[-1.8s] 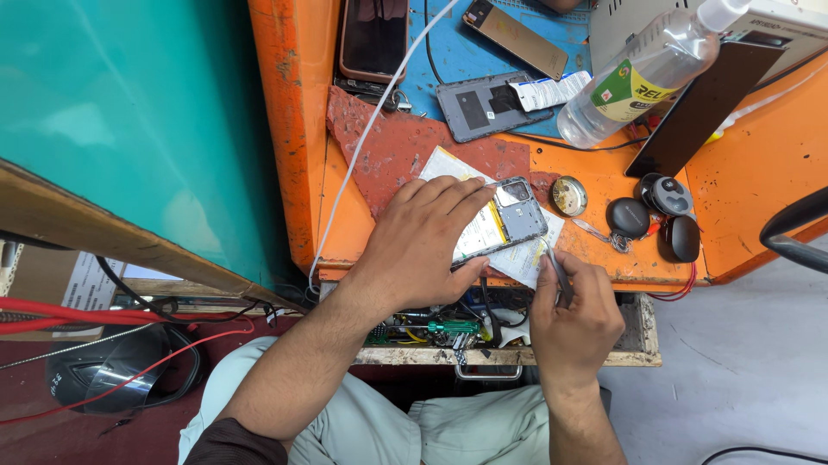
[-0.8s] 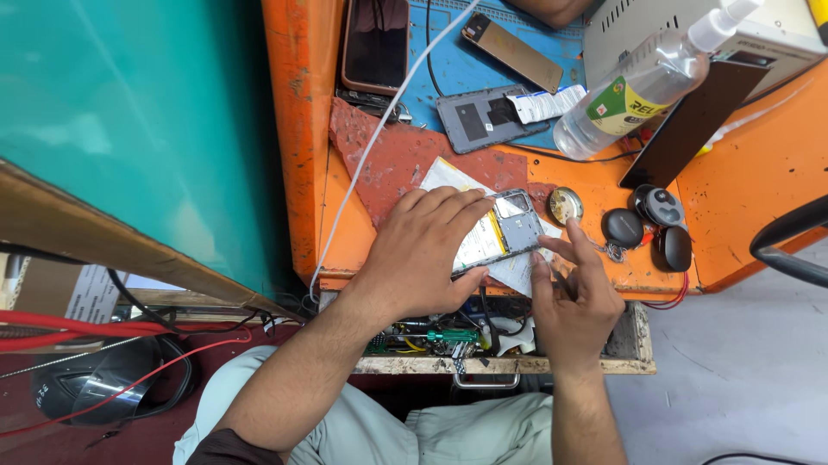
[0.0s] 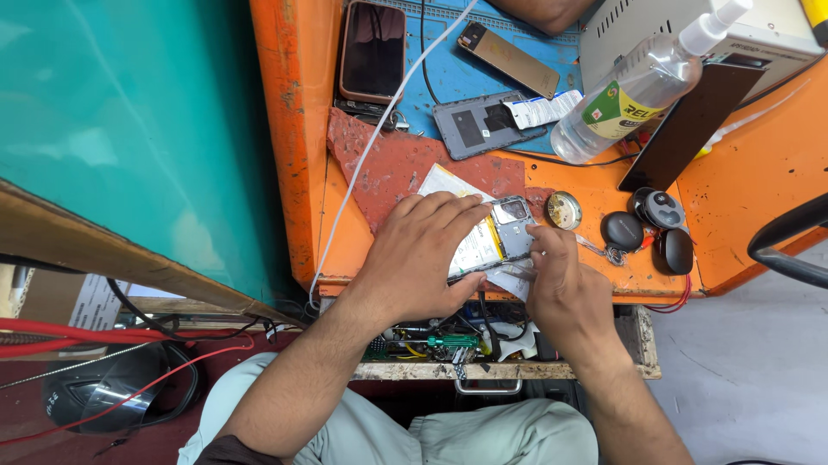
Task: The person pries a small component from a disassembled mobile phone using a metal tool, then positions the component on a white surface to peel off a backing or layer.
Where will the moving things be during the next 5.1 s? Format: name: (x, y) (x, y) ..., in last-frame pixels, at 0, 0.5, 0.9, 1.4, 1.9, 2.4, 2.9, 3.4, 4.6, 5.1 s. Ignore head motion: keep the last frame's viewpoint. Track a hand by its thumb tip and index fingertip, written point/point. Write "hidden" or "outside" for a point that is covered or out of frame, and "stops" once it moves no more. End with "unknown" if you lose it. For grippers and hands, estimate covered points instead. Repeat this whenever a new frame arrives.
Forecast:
metal tweezers: (523, 270) (557, 272) (587, 311) (563, 284) (564, 279) (563, 278) (558, 275) (530, 309) (508, 307) (504, 303)
right hand: (540, 256)/(540, 229) (560, 251)/(580, 231) (571, 292)/(594, 283) (549, 273)/(559, 271) (541, 265)/(551, 262) (538, 265)/(543, 264) (537, 268)/(542, 259) (518, 297)/(529, 283) (497, 297)/(506, 282) (496, 288)/(504, 276)

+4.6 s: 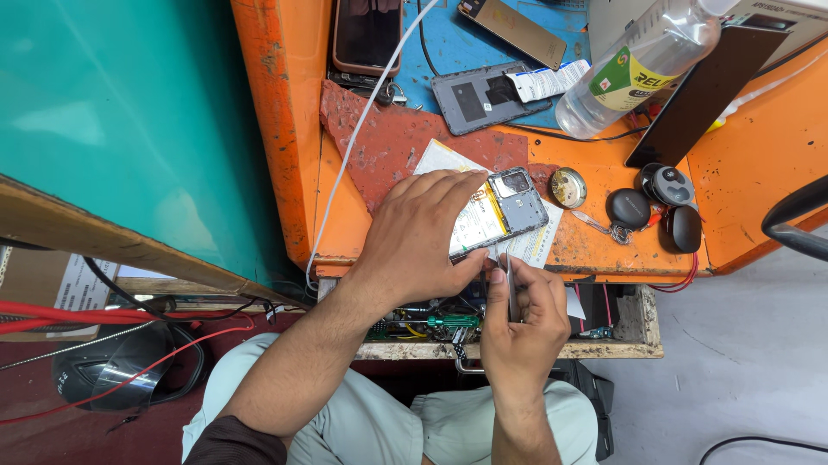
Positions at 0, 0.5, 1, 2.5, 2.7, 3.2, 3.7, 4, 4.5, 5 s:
metal tweezers: (510, 284) (505, 280) (500, 278) (506, 258) (513, 258) (529, 259) (543, 258) (544, 259) (552, 258) (571, 259)
right hand: (498, 274)/(508, 259) (498, 265)/(506, 252) (494, 262)/(506, 248) (510, 250)/(503, 228) (516, 250)/(513, 235) (516, 248)/(524, 238) (522, 245)/(526, 233) (524, 244)/(526, 233) (529, 246)/(534, 235) (544, 242)/(556, 232)

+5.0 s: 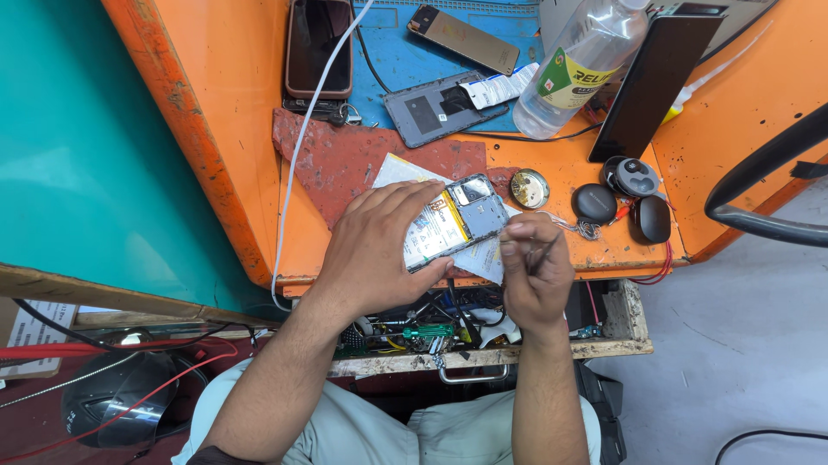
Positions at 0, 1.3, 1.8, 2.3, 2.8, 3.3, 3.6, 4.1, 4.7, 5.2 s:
opened phone with exposed battery: (439, 226) (435, 213) stops
metal tweezers: (533, 258) (543, 279) (496, 324) (532, 266) (521, 271) (523, 273) (521, 272) (524, 272) (523, 273) (509, 282)
left hand: (443, 265)/(437, 185) (442, 254)/(449, 233) (464, 245)/(462, 236) (468, 242)/(453, 236) (467, 247)/(449, 236) (470, 248)/(444, 238) (471, 248)/(444, 238) (468, 245)/(445, 236) (464, 240)/(442, 235) (465, 238)/(443, 233)
right hand: (506, 244)/(515, 233) (515, 271)/(511, 264) (493, 330)/(505, 309) (518, 235)/(523, 229) (484, 242)/(503, 234) (483, 244)/(502, 233) (483, 243)/(502, 235) (483, 243)/(502, 235) (482, 242)/(501, 236) (474, 253)/(492, 234)

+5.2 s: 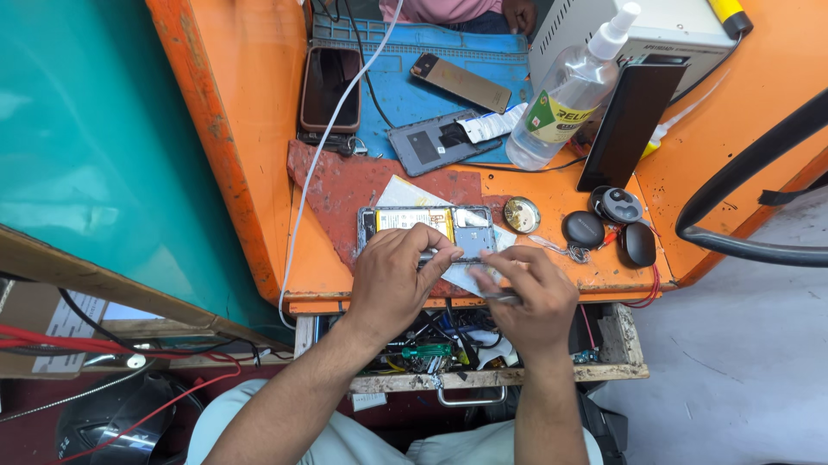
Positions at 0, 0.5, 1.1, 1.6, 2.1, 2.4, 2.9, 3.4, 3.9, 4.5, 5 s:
metal tweezers: (502, 297) (479, 290) (459, 290) (478, 294) (495, 296) (509, 292) (533, 292) (534, 309) (501, 339) (492, 350) (504, 316)
left hand: (460, 255)/(440, 250) (463, 261)/(444, 252) (462, 259)/(442, 253) (457, 252)/(440, 253) (456, 275)/(454, 255) (457, 275)/(456, 260) (459, 276)/(457, 264) (463, 279)/(461, 267) (469, 267)/(455, 263) stops
right hand: (469, 270)/(485, 252) (463, 271)/(464, 261) (467, 272)/(466, 257) (472, 265)/(472, 261) (477, 262)/(479, 261) (483, 263)/(487, 262) (500, 268)/(504, 263) (493, 286)/(500, 281) (460, 298)/(462, 296) (447, 326)/(480, 310) (478, 278)/(486, 270)

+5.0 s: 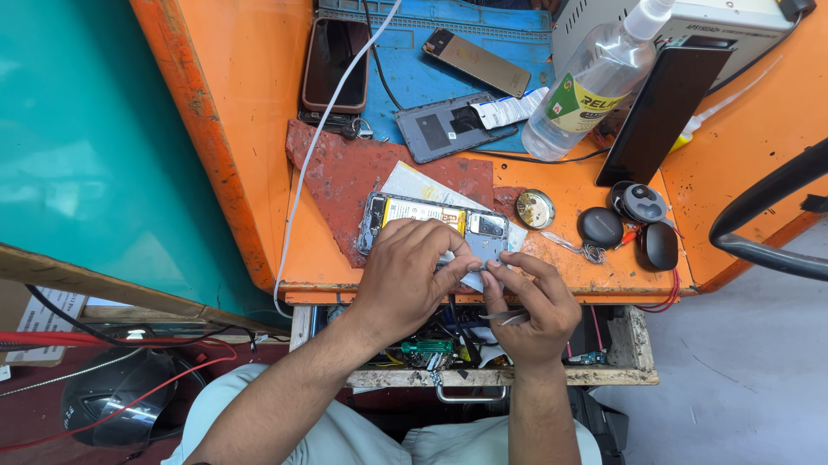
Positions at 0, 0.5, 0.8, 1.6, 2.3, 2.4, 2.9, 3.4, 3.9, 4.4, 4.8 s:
left hand: (479, 265)/(457, 257) (479, 263)/(460, 257) (477, 261)/(461, 254) (468, 251)/(458, 250) (472, 293)/(458, 282) (454, 304)/(467, 295) (483, 283)/(480, 267) (474, 285)/(468, 276) (482, 280)/(475, 270) (477, 273)/(469, 266) (469, 277)/(462, 271)
right hand: (484, 274)/(493, 266) (484, 272)/(497, 261) (480, 274)/(497, 257) (480, 274)/(487, 264) (509, 275)/(528, 260) (513, 276)/(537, 260) (505, 275)/(525, 259) (502, 278)/(524, 264) (497, 275)/(518, 263) stops

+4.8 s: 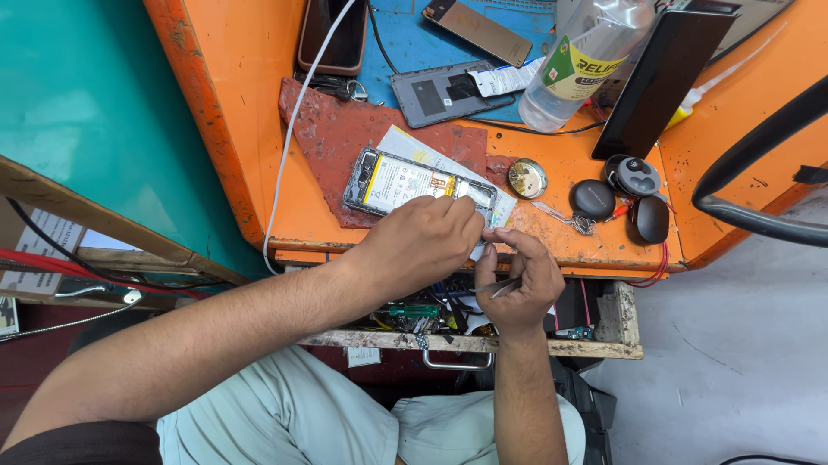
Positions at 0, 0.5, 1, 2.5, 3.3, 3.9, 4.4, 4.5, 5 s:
right hand: (490, 243)/(503, 229) (487, 242)/(500, 230) (485, 245)/(498, 233) (476, 240)/(487, 234) (479, 242)/(486, 237) (477, 243)/(484, 238) (478, 243)/(485, 241) (480, 247)/(484, 245) (477, 241)/(482, 238)

